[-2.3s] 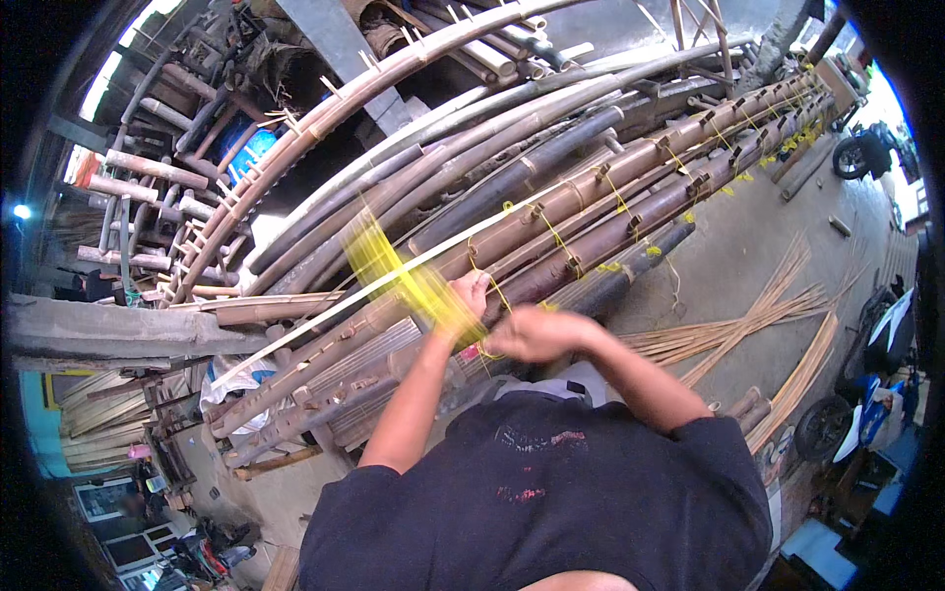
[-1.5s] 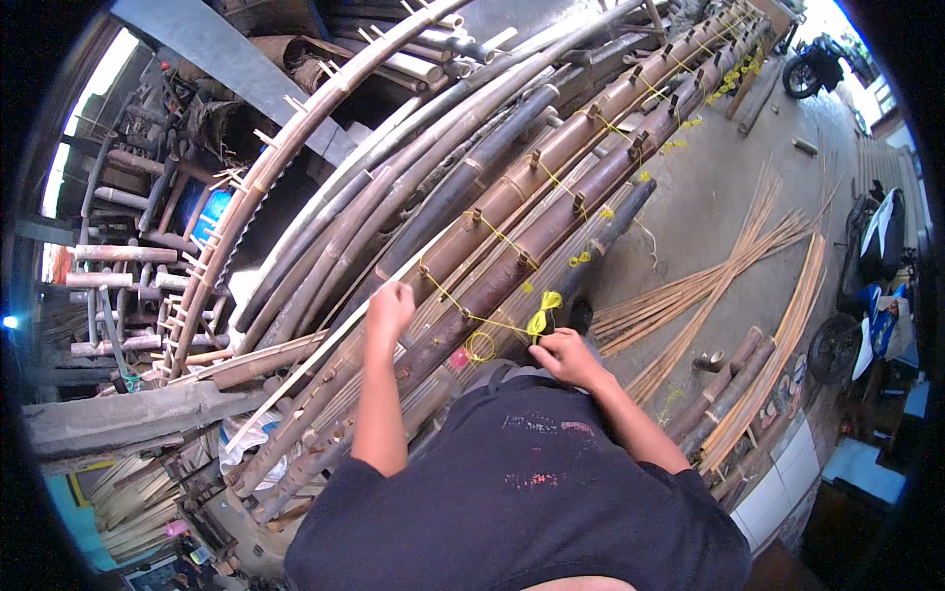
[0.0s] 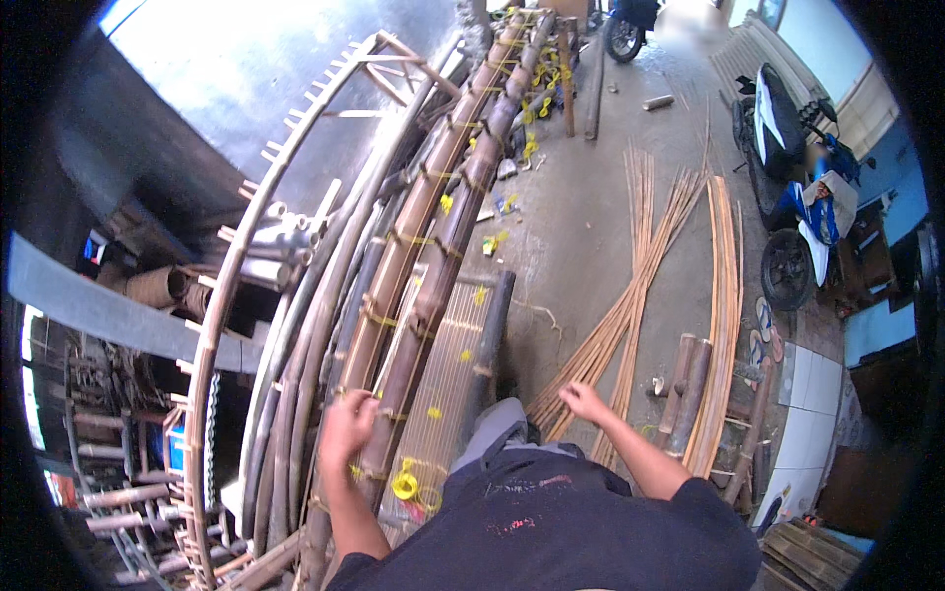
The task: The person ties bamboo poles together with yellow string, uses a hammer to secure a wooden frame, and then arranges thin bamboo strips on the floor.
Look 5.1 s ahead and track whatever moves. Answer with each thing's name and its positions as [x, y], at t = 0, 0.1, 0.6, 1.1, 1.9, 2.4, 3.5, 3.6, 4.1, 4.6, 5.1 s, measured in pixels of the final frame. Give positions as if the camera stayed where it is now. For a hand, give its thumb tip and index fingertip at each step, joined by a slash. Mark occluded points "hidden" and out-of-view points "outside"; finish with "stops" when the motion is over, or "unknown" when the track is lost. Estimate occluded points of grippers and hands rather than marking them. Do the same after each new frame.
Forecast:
yellow string bundle: hidden hidden hidden hidden hidden [536, 84] [513, 58] [511, 52] [453, 34] [468, 37] [481, 39]
yellow string bundle: hidden hidden hidden hidden hidden [530, 177] [530, 177] [530, 177] [528, 120] [522, 38] [485, 22]
left hand: [371, 403]/[369, 396] [419, 418]/[417, 411] [440, 405]/[445, 406] [492, 347]/[495, 356] [532, 155]/[513, 167] [537, 133]/[544, 137] [543, 79]/[526, 82] [541, 76]/[524, 78] [457, 36]/[450, 48] [505, 58]/[504, 64] [484, 24]/[469, 36]
right hand: [560, 394]/[561, 395] [572, 412]/[578, 411] [598, 442]/[592, 437] [654, 303]/[647, 306] [519, 105]/[515, 101] [517, 75]/[522, 81] [515, 65]/[513, 65] [516, 59]/[513, 61] [528, 46]/[526, 49] [527, 53]/[523, 51] [504, 23]/[494, 26]

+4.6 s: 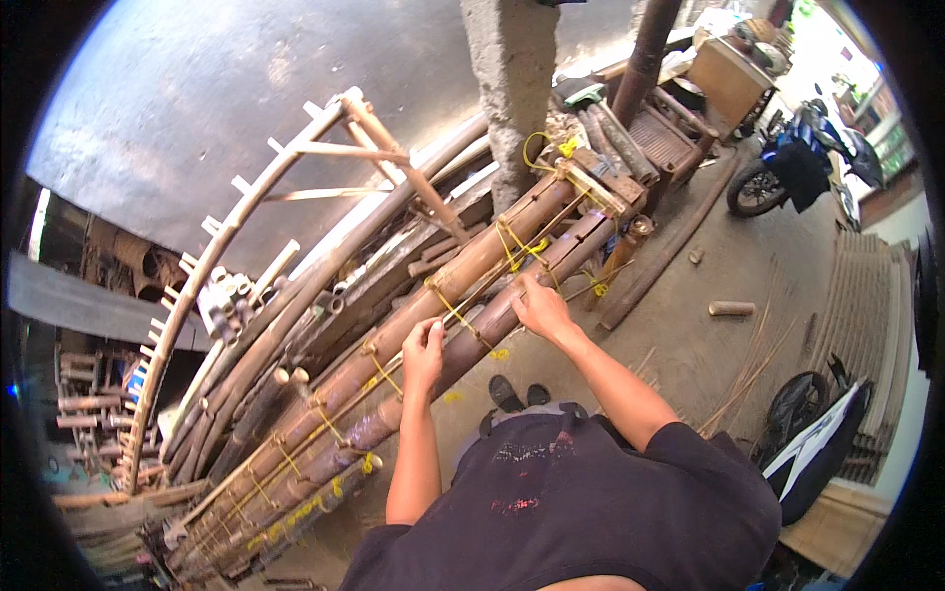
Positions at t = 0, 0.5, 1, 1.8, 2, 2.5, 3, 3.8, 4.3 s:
machete with black wrapped handle: hidden hidden hidden [618, 187] [645, 165] [638, 269] [622, 266] [613, 270] [623, 262]
long thin bamboo strip: [343, 414] [343, 414] [343, 414] [343, 414] [343, 414] [396, 378] [381, 379] [415, 342] hidden
yellow string bundle: [335, 325] [378, 313] hidden hidden hidden hidden hidden hidden hidden
yellow string bundle: [537, 248] [444, 224] hidden hidden hidden hidden hidden hidden hidden
yellow string bundle: [569, 146] [569, 146] [569, 146] [431, 123] [473, 214] hidden hidden hidden hidden
left hand: [439, 324]/[441, 321] [413, 259]/[401, 245] [526, 225]/[514, 216] [420, 155]/[421, 157] [432, 205]/[422, 212] [568, 217]/[560, 212] [569, 208]/[561, 208] [574, 187]/[567, 182] [583, 197]/[584, 191]
right hand: [510, 301]/[516, 281] [475, 251]/[474, 224] [637, 176]/[635, 178] [612, 169]/[617, 165] [642, 182]/[643, 178] [659, 313]/[663, 303] [639, 312]/[646, 305] [616, 313]/[631, 313] [628, 309]/[642, 307]

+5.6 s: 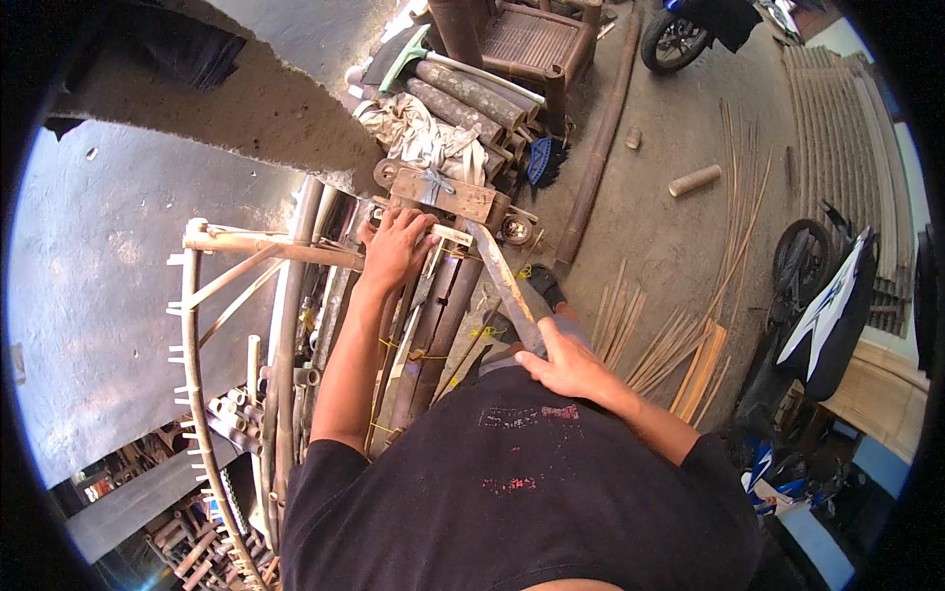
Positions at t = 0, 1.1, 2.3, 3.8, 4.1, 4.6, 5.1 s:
machete with black wrapped handle: [506, 290] hidden hidden [501, 126] [485, 146] [485, 135] [482, 143]
left hand: [433, 242]/[430, 223] [477, 231]/[445, 246] [477, 238]/[440, 244] [473, 256]/[422, 249] [472, 256]/[422, 248] [478, 256]/[424, 250] [481, 255]/[427, 249]
right hand: [522, 359]/[546, 341] [479, 203]/[467, 192] [469, 162]/[459, 165] [490, 157]/[484, 147] [474, 173]/[465, 170] [471, 158]/[470, 162] [471, 162]/[467, 174]

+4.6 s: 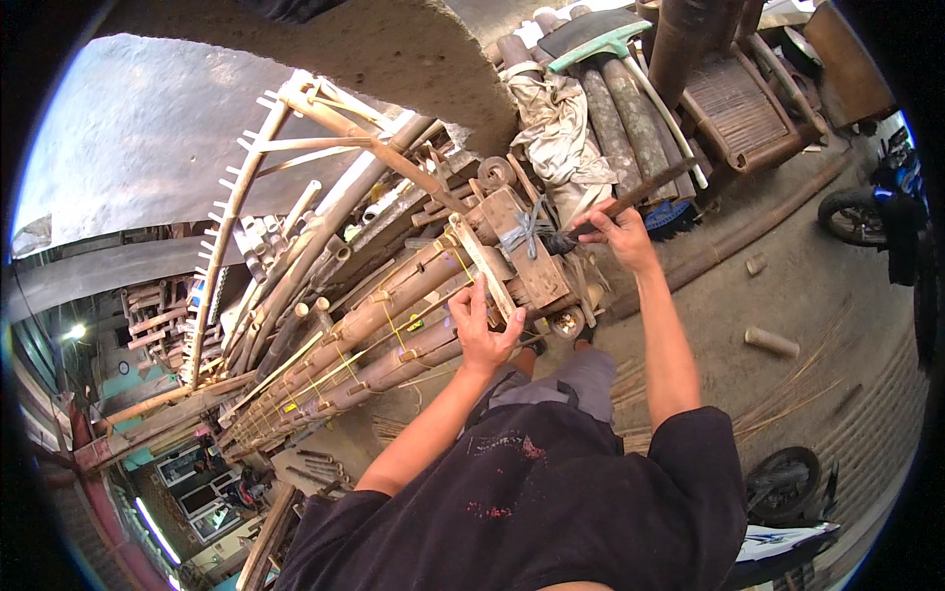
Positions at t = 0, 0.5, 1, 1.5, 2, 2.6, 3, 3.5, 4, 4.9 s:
machete with black wrapped handle: [620, 205] [613, 205] [617, 211] [698, 187] [584, 362] [541, 284] [532, 270] [544, 275] [562, 339] [558, 300]
long thin bamboo strip: [349, 359] [349, 359] [349, 359] [349, 359] [349, 359] [345, 365] [334, 371] [329, 377] [339, 367] [318, 375]
left hand: [522, 313]/[480, 276] [526, 315]/[483, 276] [524, 314]/[482, 275] [539, 313]/[488, 271] [522, 320]/[489, 278] [494, 238]/[508, 240] [505, 252]/[526, 256] [510, 253]/[529, 262] [498, 261]/[486, 253] [562, 296]/[549, 264]
right hand: [589, 218]/[586, 219] [588, 216]/[577, 222] [598, 215]/[584, 220] [697, 177]/[677, 175] [577, 383]/[582, 353] [525, 320]/[545, 298] [521, 308]/[543, 303] [525, 310]/[538, 296] [571, 356]/[570, 330] [599, 329]/[596, 293]

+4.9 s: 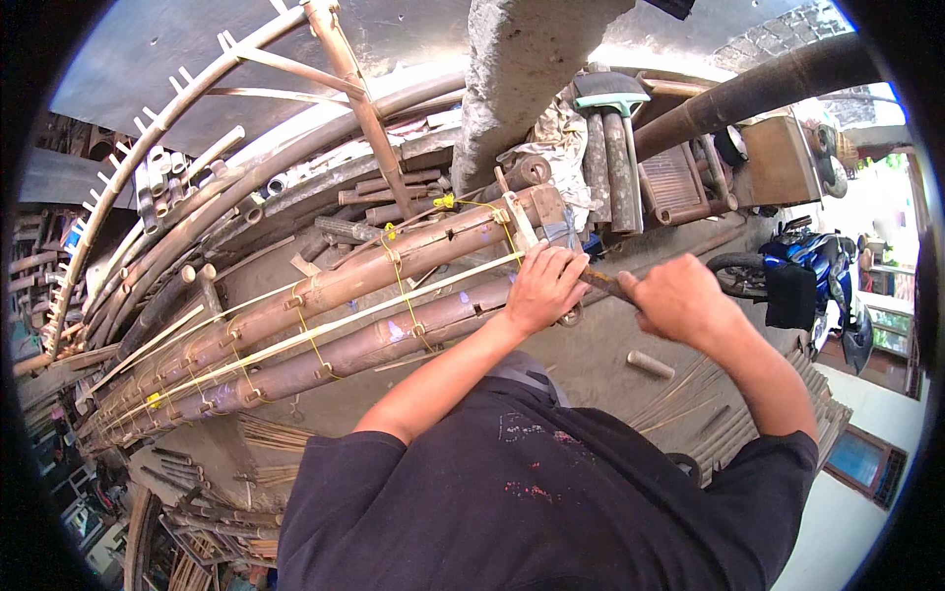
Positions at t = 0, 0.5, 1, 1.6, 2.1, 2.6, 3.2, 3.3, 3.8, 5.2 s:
machete with black wrapped handle: [608, 285] [621, 273] [626, 263] [618, 264] [557, 301] [579, 317] [580, 327] [548, 303] [574, 264] [573, 256]
long thin bamboo strip: [303, 338] [303, 338] [303, 338] [303, 338] [303, 338] [303, 338] [309, 348] [310, 350] [315, 358] [304, 365]
left hand: [583, 286]/[587, 257] [560, 283]/[582, 245] [552, 284]/[578, 240] [512, 232]/[513, 186] [509, 225]/[487, 179] [515, 227]/[497, 187] [514, 224]/[499, 186] [514, 224]/[498, 185] [483, 269]/[472, 254] [494, 265]/[487, 254]
right hand: [648, 309]/[641, 283] [662, 303]/[673, 274] [664, 287]/[671, 261] [637, 350]/[649, 324] [558, 370]/[571, 335] [540, 391]/[564, 361] [525, 374]/[547, 346] [522, 374]/[538, 345] [566, 318]/[582, 284] [519, 304]/[531, 301]

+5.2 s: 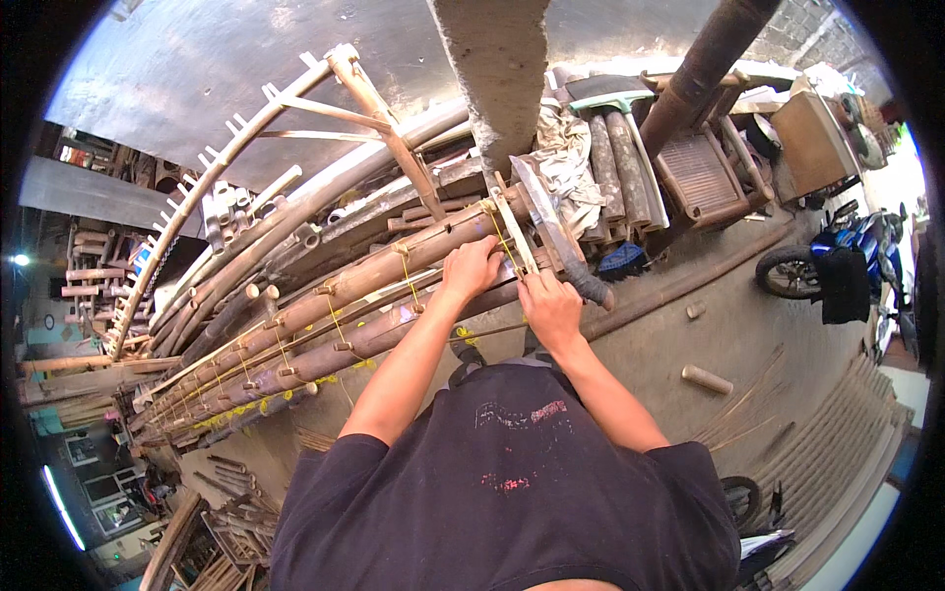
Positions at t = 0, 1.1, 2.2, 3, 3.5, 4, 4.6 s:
long thin bamboo strip: [317, 328] [264, 359] [263, 353] [233, 371] [238, 368] [244, 365] [286, 345]
yellow string bundle: [464, 334] hidden [414, 344] [425, 340] [449, 379] [439, 351] [498, 330]
left hand: [498, 258]/[493, 250] [416, 291]/[417, 281] [425, 287]/[418, 283] [343, 322]/[342, 309] [352, 330]/[349, 311] [339, 326]/[338, 310] [441, 313]/[437, 299]
right hand: [519, 289]/[529, 285] [434, 316]/[440, 307] [381, 309]/[394, 313] [363, 352]/[375, 338] [461, 304]/[466, 299] [434, 307]/[439, 324] [552, 276]/[568, 258]

